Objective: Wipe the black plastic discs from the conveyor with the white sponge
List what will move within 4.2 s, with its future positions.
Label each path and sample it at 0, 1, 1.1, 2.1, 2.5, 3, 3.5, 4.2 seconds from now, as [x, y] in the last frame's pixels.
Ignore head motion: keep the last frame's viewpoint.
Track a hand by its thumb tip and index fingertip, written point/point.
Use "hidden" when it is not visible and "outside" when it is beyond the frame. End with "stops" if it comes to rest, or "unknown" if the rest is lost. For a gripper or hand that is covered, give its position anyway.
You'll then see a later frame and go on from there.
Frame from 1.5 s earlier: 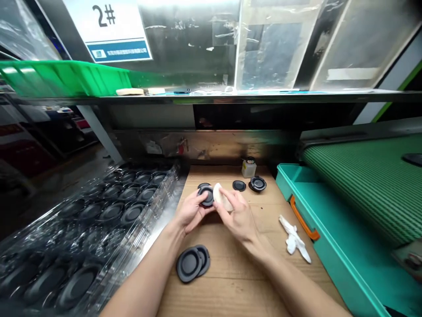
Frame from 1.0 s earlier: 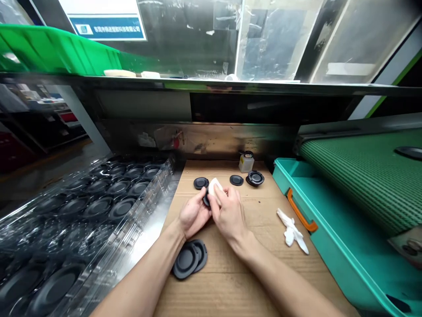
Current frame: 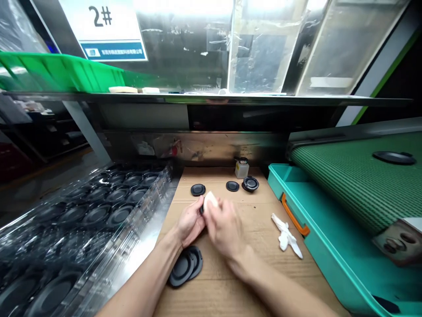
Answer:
white sponge: [210, 202] [211, 202] [209, 213] [211, 207] [218, 196] [219, 198] [231, 204] [232, 202]
black plastic disc: [202, 210] [205, 207] [210, 201] [206, 210] [211, 206] [209, 206] [209, 200] [220, 207]
left hand: [206, 195]/[216, 195] [209, 196]/[217, 193] [209, 197]/[217, 194] [211, 197]/[217, 197] [210, 197]/[217, 196] [207, 196]/[215, 193] [206, 193]/[215, 193] [231, 222]/[206, 180]
right hand: [210, 210]/[209, 199] [215, 207]/[213, 199] [214, 211]/[210, 206] [218, 203]/[215, 199] [218, 199]/[217, 198] [219, 200]/[218, 196] [234, 199]/[232, 197] [233, 200]/[232, 198]

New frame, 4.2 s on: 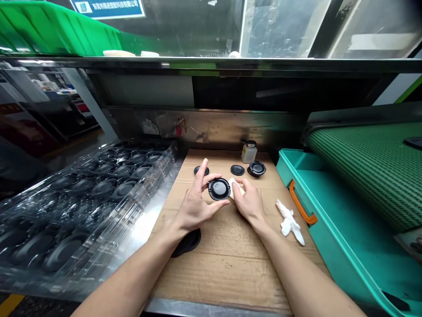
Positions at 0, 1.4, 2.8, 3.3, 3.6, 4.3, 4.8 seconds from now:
white sponge: [234, 186] [232, 185] [232, 185] [233, 186] [233, 186] [241, 180] [247, 176]
black plastic disc: [219, 188] [191, 164] [203, 168] stops
black plastic disc: [237, 170] [237, 170] [237, 170] [237, 170] [237, 170] [237, 167] [221, 175]
stack of black plastic discs: [187, 242] [187, 242] [187, 242] [192, 237] [190, 224] [183, 219] [179, 216]
left hand: [230, 204]/[206, 160] [199, 165]/[200, 159] [210, 175]/[205, 159] [198, 255]/[200, 217] [196, 233]/[202, 220] [243, 168]/[241, 156] [233, 169]/[229, 168]
right hand: [235, 184]/[235, 182] [234, 184]/[234, 180] [235, 185]/[234, 181] [236, 185]/[236, 182] [237, 185]/[236, 181] [245, 182]/[244, 184] [251, 176]/[248, 175]

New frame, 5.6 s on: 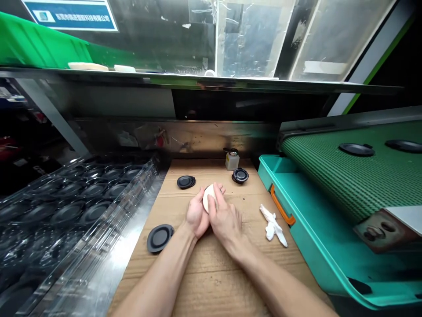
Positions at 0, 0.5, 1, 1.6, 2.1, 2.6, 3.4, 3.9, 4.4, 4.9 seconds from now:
white sponge: [209, 196] [215, 187] [211, 202] [222, 183] [230, 181] [215, 189] [228, 186] [232, 181] [217, 188] [218, 184]
black plastic disc: [208, 194] [210, 194] [210, 191] [218, 195] [214, 196] [214, 198] [226, 195] [221, 194] [212, 201] [213, 195]
left hand: [208, 186]/[221, 183] [207, 187]/[218, 183] [206, 187]/[215, 185] [210, 188]/[220, 185] [210, 188]/[219, 187] [213, 188]/[220, 186] [235, 202]/[216, 171] [235, 206]/[214, 170] [211, 185]/[220, 180] [208, 186]/[218, 184]
right hand: [216, 190]/[223, 179] [219, 190]/[224, 179] [215, 196]/[212, 195] [223, 187]/[222, 181] [234, 180]/[233, 175] [222, 188]/[223, 179] [233, 185]/[232, 183] [240, 177]/[235, 173] [221, 189]/[222, 177] [220, 189]/[222, 178]

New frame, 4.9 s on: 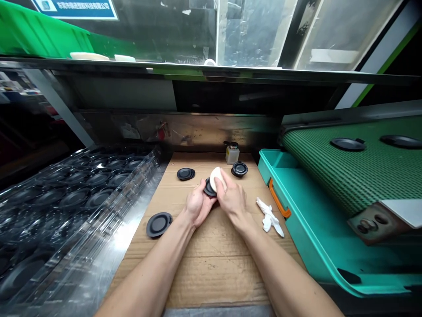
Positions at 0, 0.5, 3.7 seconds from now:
white sponge: [216, 178] [218, 189] [227, 198]
left hand: [206, 179]/[216, 177] [204, 179]/[212, 180] outside
right hand: [217, 182]/[220, 171] [218, 192]/[212, 186] unknown

